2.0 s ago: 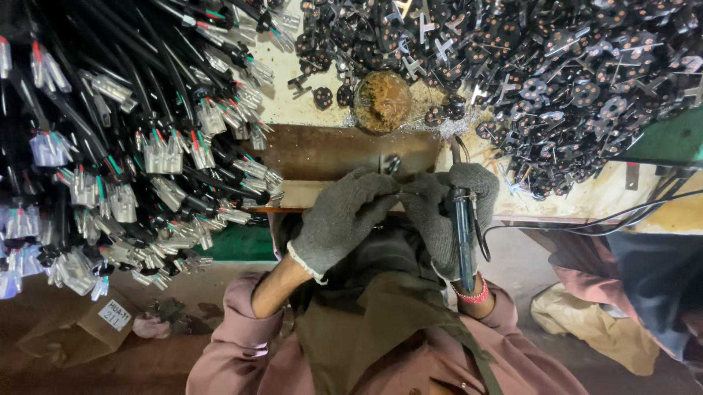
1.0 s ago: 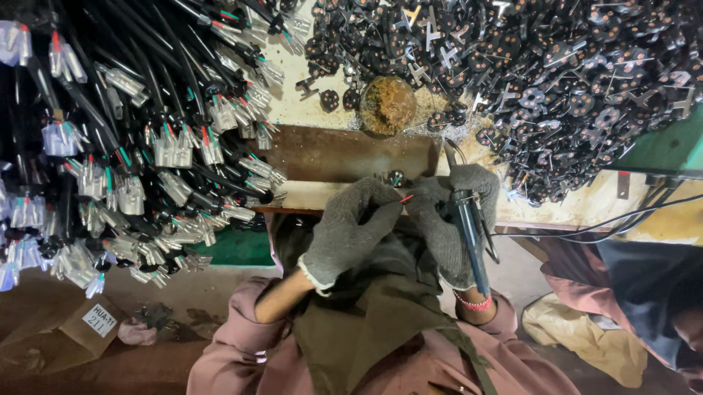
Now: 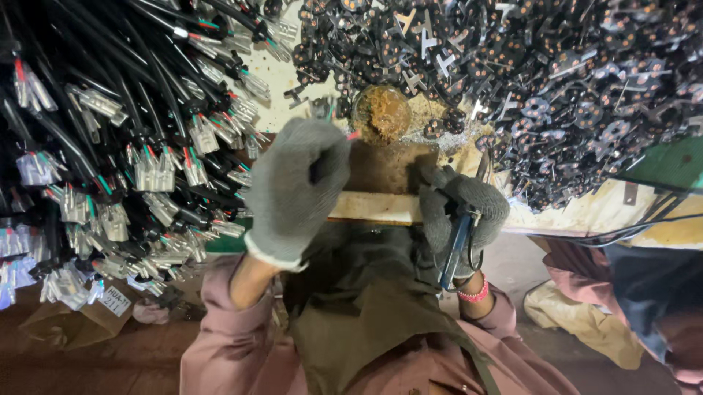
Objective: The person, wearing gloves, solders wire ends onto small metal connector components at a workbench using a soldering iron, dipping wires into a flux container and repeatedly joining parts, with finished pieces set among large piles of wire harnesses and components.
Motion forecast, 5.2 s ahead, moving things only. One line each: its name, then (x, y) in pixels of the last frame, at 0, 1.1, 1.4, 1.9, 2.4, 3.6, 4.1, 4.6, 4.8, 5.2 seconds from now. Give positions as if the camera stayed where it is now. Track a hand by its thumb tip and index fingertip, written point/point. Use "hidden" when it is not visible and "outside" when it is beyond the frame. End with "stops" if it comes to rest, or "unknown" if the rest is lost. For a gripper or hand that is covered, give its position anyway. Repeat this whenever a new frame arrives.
blue-handled soldering iron: (464, 225) (438, 212) (440, 213) (448, 245) (434, 245) (442, 244) (435, 243) (437, 242) (439, 242) (492, 234)
black cable with red and green wires: (330, 137) (385, 179) stops
round black connector disc: (323, 109) (399, 173) (400, 174) (398, 176) (396, 179) (399, 176) stops
left hand: (345, 144)/(340, 139) (386, 183)/(386, 167) (388, 183)/(382, 171) (388, 179)/(384, 173) (392, 194)/(392, 178) (393, 189)/(391, 175) (393, 192)/(391, 174) (392, 188)/(388, 175) (391, 193)/(388, 179) (390, 187)/(388, 174)
right hand: (439, 194)/(471, 178) (401, 191)/(406, 167) (396, 190)/(423, 166) (413, 220)/(435, 205) (408, 227)/(419, 216) (418, 232)/(430, 213) (406, 228)/(418, 211) (412, 231)/(425, 210) (418, 229)/(425, 212) (454, 207)/(472, 193)

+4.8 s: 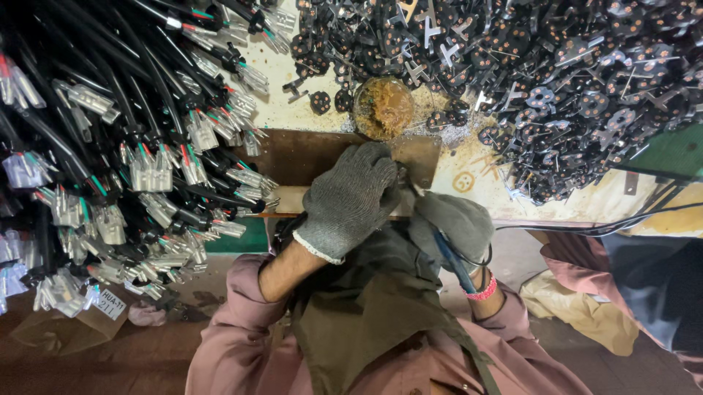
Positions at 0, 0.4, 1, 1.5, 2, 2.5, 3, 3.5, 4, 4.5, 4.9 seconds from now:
blue-handled soldering iron: (439, 236) (493, 226) (459, 204) (444, 206) (465, 214) (484, 200) (491, 177) (480, 180) (537, 210) (459, 206) (463, 216)
black cable with red and green wires: (382, 179) (385, 176) (365, 175) (364, 172) (377, 178) (357, 210) (237, 213) hidden hidden hidden hidden
black cable with red and green wires: hidden hidden hidden hidden hidden hidden hidden outside (387, 224) (378, 187) (388, 201)
round black connector disc: (400, 172) (399, 167) (376, 166) (378, 163) (390, 171) (399, 179) hidden hidden hidden hidden hidden
round black connector disc: (436, 121) (436, 121) (428, 140) (421, 155) (411, 154) stops
left hand: (391, 187)/(387, 173) (390, 181)/(388, 168) (372, 177)/(365, 169) (369, 162)/(362, 168) (381, 185)/(379, 176) (348, 242)/(346, 208) (312, 174)/(286, 149) (26, 161)/(4, 136) (342, 264)/(362, 224) (374, 198)/(374, 193) (385, 213)/(385, 198)
right hand: (418, 223)/(424, 205) (455, 200)/(472, 185) (432, 162)/(432, 164) (415, 163)/(427, 146) (453, 189)/(463, 171) (452, 173)/(460, 142) (458, 160)/(451, 150) (452, 150)/(460, 148) (487, 186)/(474, 178) (447, 187)/(459, 178) (401, 200)/(434, 176)

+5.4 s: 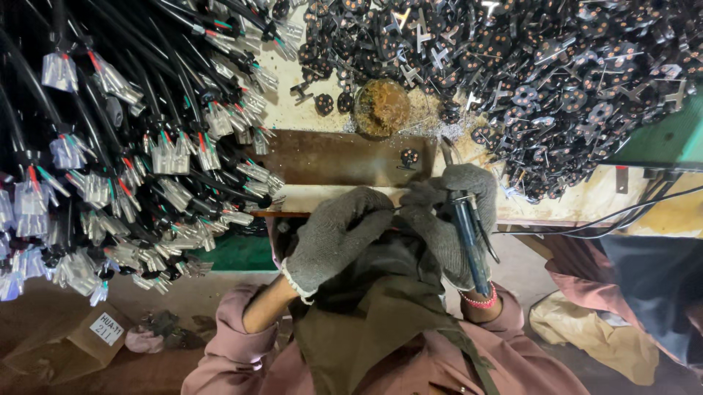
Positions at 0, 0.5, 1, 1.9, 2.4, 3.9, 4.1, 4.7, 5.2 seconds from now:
blue-handled soldering iron: (464, 219) (465, 230) (455, 224) (445, 211) (448, 213) (438, 235) (442, 238) (445, 232) (437, 234)
black cable with red and green wires: (390, 210) (373, 228) (382, 219) (360, 146) (369, 180) (375, 181) stops
round black connector disc: (410, 158) (410, 158) (410, 158) (406, 164) (387, 168) stops
left hand: (383, 221)/(383, 212) (382, 215)/(380, 221) (383, 214)/(380, 207) (368, 139)/(363, 136) (377, 180)/(372, 176) (389, 196)/(386, 177) (386, 191)/(388, 171) (386, 196)/(385, 181) (387, 195)/(384, 181)
right hand: (406, 213)/(432, 186) (414, 214)/(421, 199) (402, 218)/(419, 194) (401, 186)/(425, 162) (411, 205)/(430, 180) (410, 223)/(421, 204) (413, 224)/(422, 204) (413, 222)/(422, 205) (408, 224)/(416, 202)

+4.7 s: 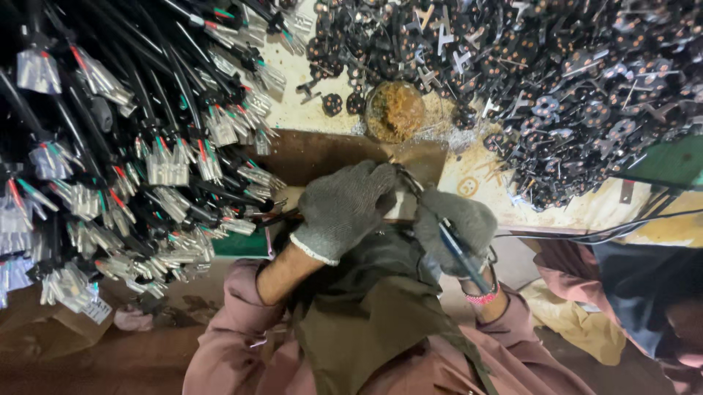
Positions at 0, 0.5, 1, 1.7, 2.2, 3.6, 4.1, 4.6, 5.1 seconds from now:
blue-handled soldering iron: (448, 234) (440, 236) (525, 249) (444, 210) (461, 229) (464, 224) (470, 220) (439, 217) (440, 210)
black cable with red and green wires: (379, 181) (378, 180) (375, 183) (383, 179) (392, 185) (387, 202) (355, 128) (386, 198) (390, 179)
round black connector disc: (395, 169) (396, 169) (391, 173) (401, 172) (409, 172) (400, 177) (346, 92) (402, 173) (404, 169)
left hand: (389, 194)/(388, 179) (390, 193)/(388, 179) (385, 191)/(391, 172) (395, 191)/(389, 178) (402, 186)/(392, 179) (397, 210)/(397, 204) (364, 133)/(358, 126) (383, 199)/(382, 186) (387, 189)/(384, 178)
right hand: (416, 221)/(425, 205) (410, 224)/(420, 203) (469, 205)/(468, 189) (411, 187)/(433, 178) (414, 216)/(431, 199) (432, 203)/(440, 187) (431, 188)/(467, 185) (404, 192)/(420, 177) (401, 188)/(423, 171)

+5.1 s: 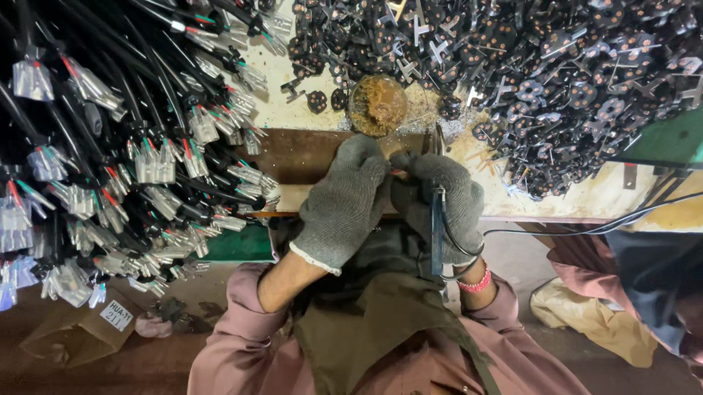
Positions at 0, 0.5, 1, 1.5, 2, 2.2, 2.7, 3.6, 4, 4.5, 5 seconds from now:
blue-handled soldering iron: (437, 204) (448, 204) (436, 238) (454, 239) (447, 237) (441, 234) (435, 238) stops
right hand: (398, 184)/(418, 166) (413, 203)/(432, 186) (409, 225)/(428, 207) (419, 218)/(438, 203) (414, 220)/(432, 202) (410, 223)/(425, 203) (407, 223)/(417, 208) (411, 223)/(420, 205) (406, 221)/(417, 204) (411, 230)/(422, 207) (420, 226)/(431, 209)

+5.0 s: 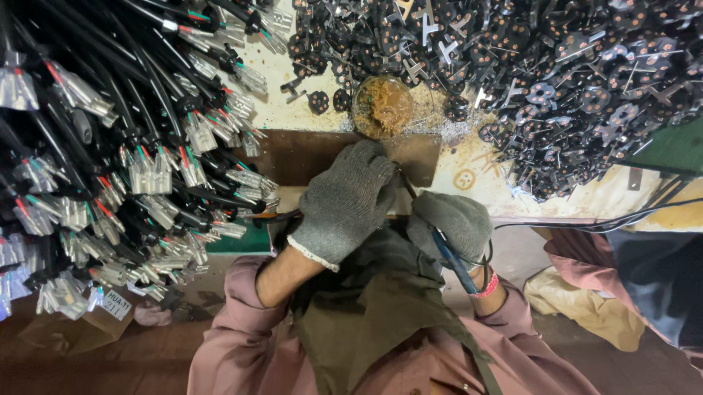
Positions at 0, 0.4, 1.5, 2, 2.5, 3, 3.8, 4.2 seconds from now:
blue-handled soldering iron: (438, 236) (514, 263) (461, 190) (419, 219) (481, 227) (456, 211) (483, 191) (477, 188)
black cable with red and green wires: (382, 176) (361, 175) (364, 172) (364, 174) (382, 178) (349, 194) hidden hidden
round black connector disc: (397, 168) (374, 166) (378, 163) (377, 166) (395, 170) (390, 175) hidden hidden
round black connector disc: hidden hidden (433, 144) (417, 150) (410, 151) stops
left hand: (389, 188)/(387, 171) (375, 176)/(370, 169) (374, 167)/(362, 173) (372, 175)/(365, 170) (388, 189)/(386, 177) (341, 202)/(334, 183) (37, 58)/(12, 18) (239, 237)/(232, 191)
right hand: (421, 223)/(432, 206) (460, 217)/(473, 203) (438, 171)/(439, 151) (406, 191)/(409, 170) (443, 211)/(454, 192) (419, 186)/(439, 169) (462, 165)/(480, 157) (451, 165)/(433, 181)

